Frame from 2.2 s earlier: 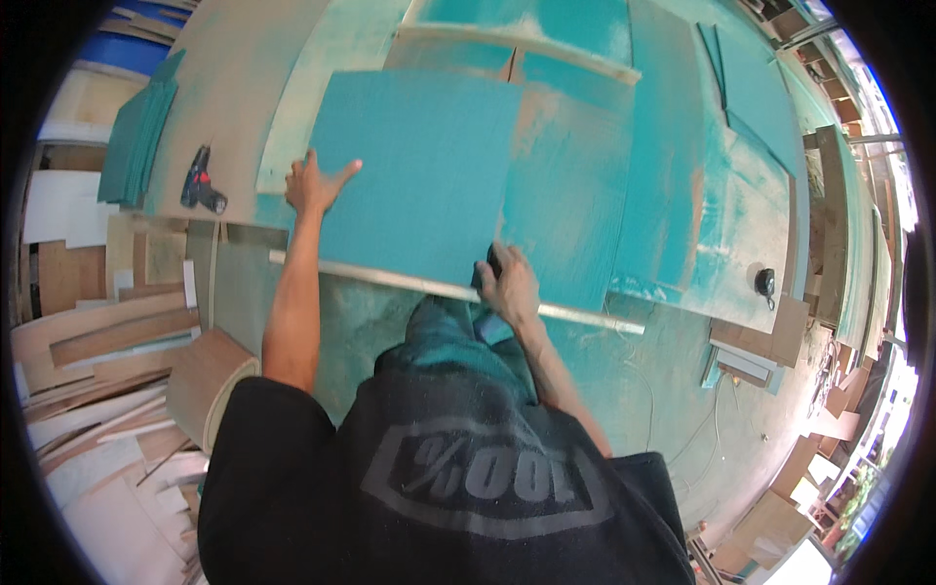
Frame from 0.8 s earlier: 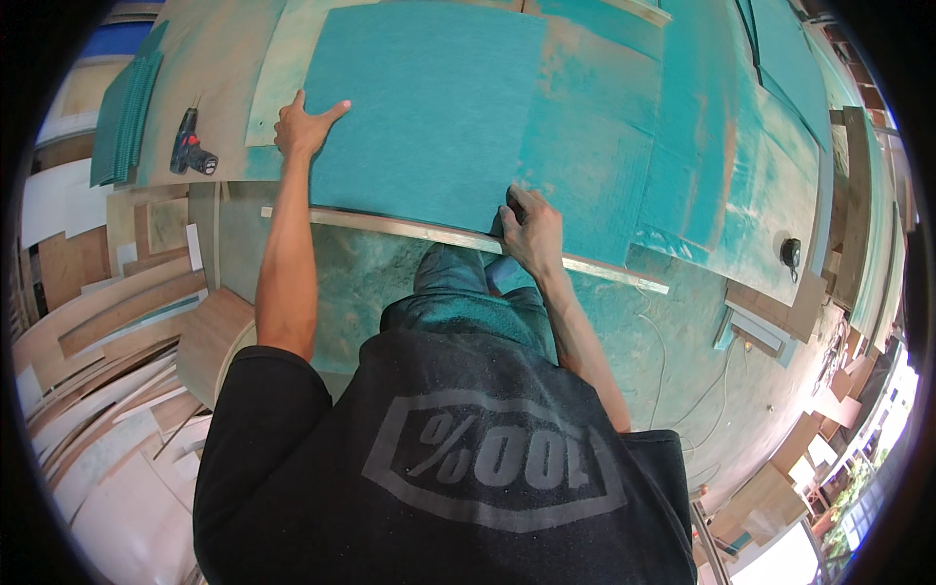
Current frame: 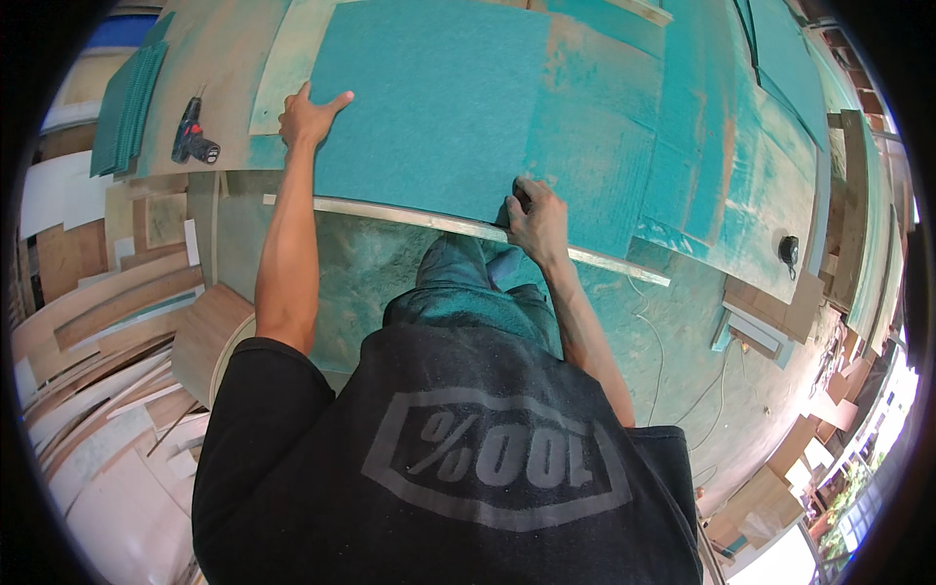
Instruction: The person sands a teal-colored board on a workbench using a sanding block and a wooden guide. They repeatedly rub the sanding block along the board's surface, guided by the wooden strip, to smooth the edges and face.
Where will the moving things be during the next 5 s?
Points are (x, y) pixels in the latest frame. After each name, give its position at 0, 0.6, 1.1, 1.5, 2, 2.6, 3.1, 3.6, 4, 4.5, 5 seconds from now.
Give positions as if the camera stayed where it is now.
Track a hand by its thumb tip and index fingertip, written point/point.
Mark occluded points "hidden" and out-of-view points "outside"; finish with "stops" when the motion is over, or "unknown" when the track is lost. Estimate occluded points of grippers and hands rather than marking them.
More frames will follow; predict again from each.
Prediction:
square teal board: (430, 105) (424, 105) (419, 101) (422, 90) (438, 25) outside outside outside (420, 87) (419, 101) (428, 110)
teal-dusted sliding sled with wooden guide strips: (556, 120) (556, 120) (557, 110) (560, 93) (576, 25) outside outside outside (570, 91) (568, 113) (559, 123)
left hand: (354, 98)/(305, 84) (347, 104)/(301, 88) (475, 141)/(478, 90) (468, 131)/(471, 71) (478, 54)/(488, 8) outside outside (493, 23)/outside (468, 115)/(475, 64) (467, 131)/(470, 82) (359, 101)/(297, 100)
right hand: (512, 202)/(517, 190) (506, 204)/(514, 198) (520, 255)/(526, 231) (521, 243)/(530, 225) (538, 143)/(554, 133) (560, 25)/(578, 31) outside (548, 108)/(565, 104) (521, 226)/(536, 217) (515, 248)/(534, 235) (508, 199)/(521, 163)

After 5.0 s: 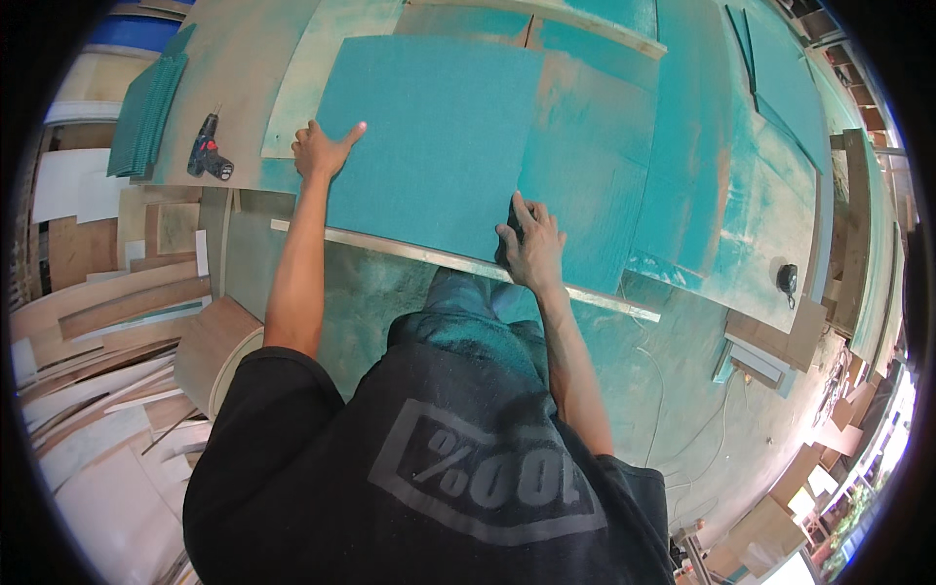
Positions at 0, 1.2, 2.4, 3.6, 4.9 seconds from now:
square teal board: (430, 142) (436, 141) (433, 150) (444, 82) outside
teal-dusted sliding sled with wooden guide strips: (551, 155) (551, 155) (553, 155) (573, 82) outside
left hand: (366, 131)/(309, 125) (393, 136)/(342, 106) (434, 88)/(420, 34) (465, 104)/(470, 50) outside
right hand: (504, 231)/(517, 197) (511, 234)/(523, 201) (525, 291)/(530, 276) (542, 217)/(552, 203) (577, 19)/(595, 19)

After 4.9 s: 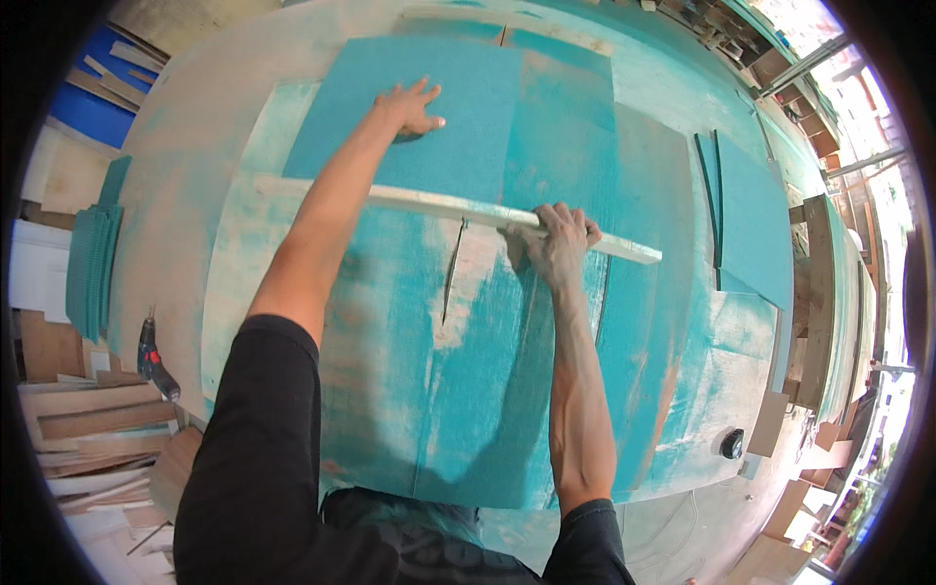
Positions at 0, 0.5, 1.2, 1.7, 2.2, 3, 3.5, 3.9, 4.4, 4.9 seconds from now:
square teal board: (412, 114) (370, 266) (352, 396) (357, 402) (363, 401) (354, 405) (355, 395) (368, 297) (393, 177) (415, 112)
teal-dusted sliding sled with wooden guide strips: (535, 123) (513, 280) (487, 429) (484, 422) (484, 422) (484, 422) (488, 414) (506, 322) (527, 198) (539, 127)
left hand: (439, 123)/(437, 88) (397, 290)/(393, 236) (381, 423)/(371, 376) (287, 375)/(243, 357) (289, 375)/(246, 354) (398, 435)/(388, 390) (396, 432)/(387, 382) (409, 327)/(403, 273) (435, 202)/(431, 157) (458, 131)/(450, 96)
right hand: (512, 226)/(535, 219) (477, 417)/(497, 406) (453, 523)/(469, 515) (437, 474)/(455, 447) (441, 478)/(457, 449) (442, 499)/(460, 475) (454, 525)/(469, 513) (473, 447)/(489, 434) (503, 316)/(515, 307) (517, 222)/(533, 219)

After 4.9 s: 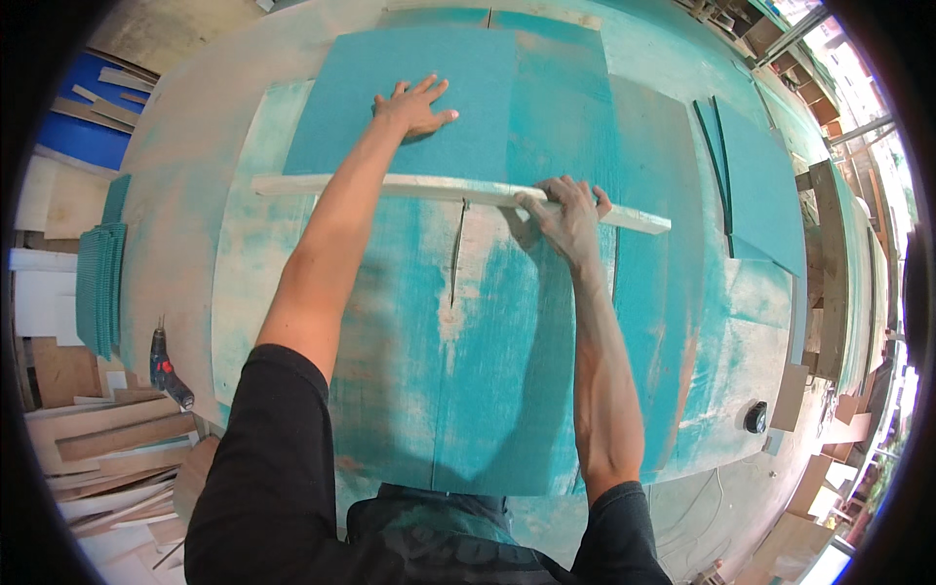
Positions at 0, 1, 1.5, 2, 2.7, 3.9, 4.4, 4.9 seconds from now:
square teal board: (409, 99) (367, 386) (372, 384) (376, 390) (380, 393) (372, 356) (383, 263) (400, 152)
teal-dusted sliding sled with wooden guide strips: (535, 102) (504, 413) (506, 407) (506, 407) (506, 407) (513, 372) (526, 275) (538, 157)
left hand: (455, 115)/(444, 81) (415, 424)/(402, 378) (304, 366)/(264, 348) (298, 363)/(261, 353) (298, 363)/(266, 351) (408, 389)/(395, 335) (416, 286)/(405, 229) (433, 167)/(425, 124)
right hand: (521, 199)/(537, 195) (474, 515)/(490, 506) (466, 477)/(487, 449) (467, 484)/(477, 454) (471, 483)/(482, 454) (491, 487)/(499, 477) (501, 407)/(520, 391) (518, 273)/(539, 265)

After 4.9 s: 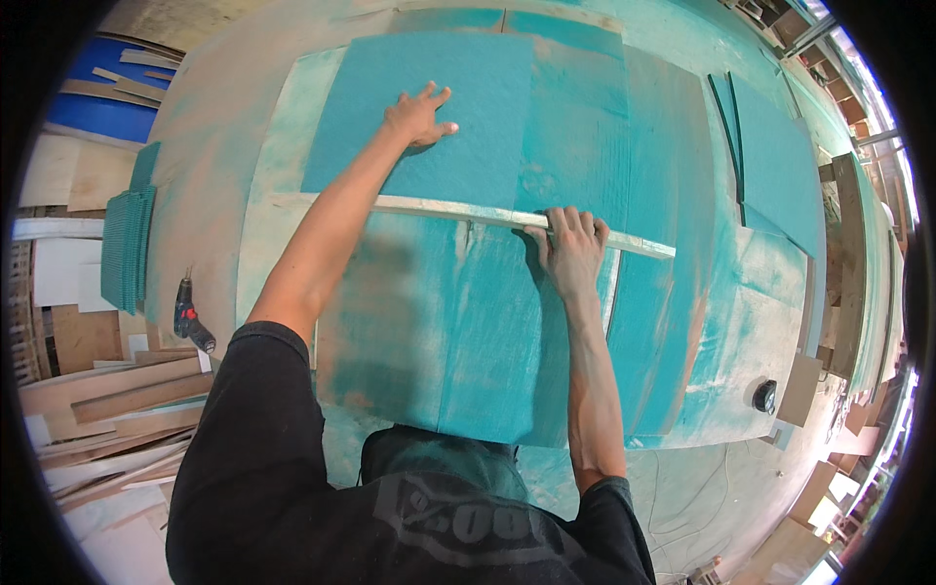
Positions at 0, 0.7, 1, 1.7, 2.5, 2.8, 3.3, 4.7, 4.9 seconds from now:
square teal board: (424, 114) (428, 91) (411, 176) (389, 330) (398, 337) (397, 333) (401, 337) (393, 329) (398, 303)
teal-dusted sliding sled with wooden guide strips: (550, 117) (551, 84) (547, 180) (519, 356) (518, 365) (518, 365) (518, 365) (520, 351) (528, 322)
left hand: (455, 128)/(447, 89) (463, 103)/(453, 68) (446, 198)/(436, 151) (419, 361)/(408, 311) (330, 320)/(288, 307) (331, 316)/(287, 301) (332, 321)/(288, 306) (426, 370)/(422, 315) (429, 338)/(429, 283)
right hand: (530, 222)/(551, 217) (525, 197)/(557, 190) (508, 318)/(540, 305) (486, 459)/(503, 455) (475, 433)/(488, 407) (474, 433)/(490, 405) (476, 437)/(493, 410) (486, 461)/(495, 451) (489, 437)/(502, 429)

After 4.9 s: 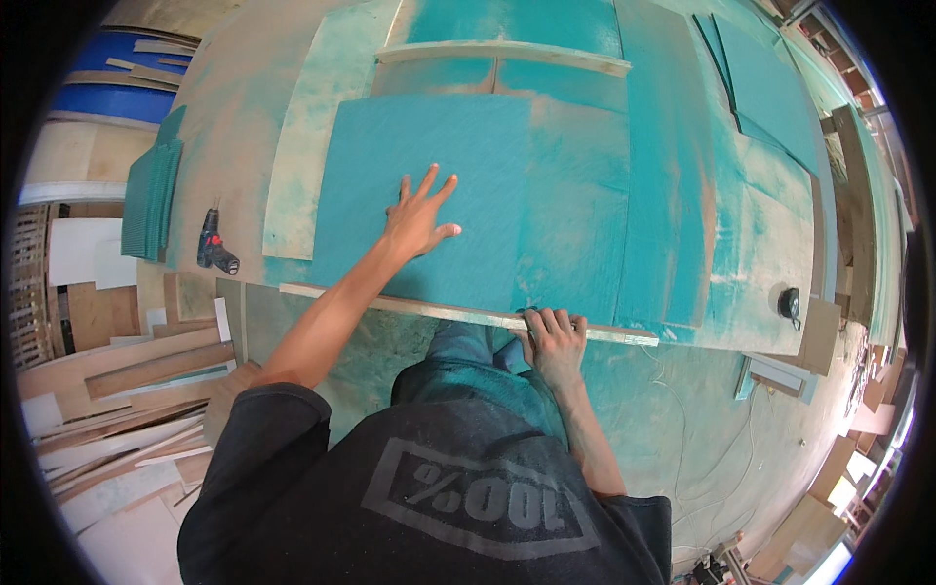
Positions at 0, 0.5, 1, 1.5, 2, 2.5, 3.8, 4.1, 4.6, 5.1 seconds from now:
square teal board: (424, 197) (433, 118) (445, 57) (452, 20) (443, 71) (422, 203) (427, 229) (425, 231) (430, 229) (427, 224)
teal-dusted sliding sled with wooden guide strips: (548, 190) (552, 107) (555, 44) (555, 9) (559, 58) (554, 196) (550, 230) stops
left hand: (454, 231)/(453, 178) (463, 139)/(462, 95) (477, 68)/(473, 38) (488, 29)/(479, 2) (480, 94)/(475, 56) (458, 239)/(452, 185) (356, 229)/(314, 224) unknown
right hand: (518, 327)/(531, 316) (527, 220)/(543, 213) (540, 126)/(554, 121) (542, 76)/(557, 70) (536, 165)/(554, 153) (512, 334)/(531, 323) (508, 314)/(522, 289) (510, 314)/(522, 290) (511, 321)/(524, 297) (485, 338)/(524, 305)

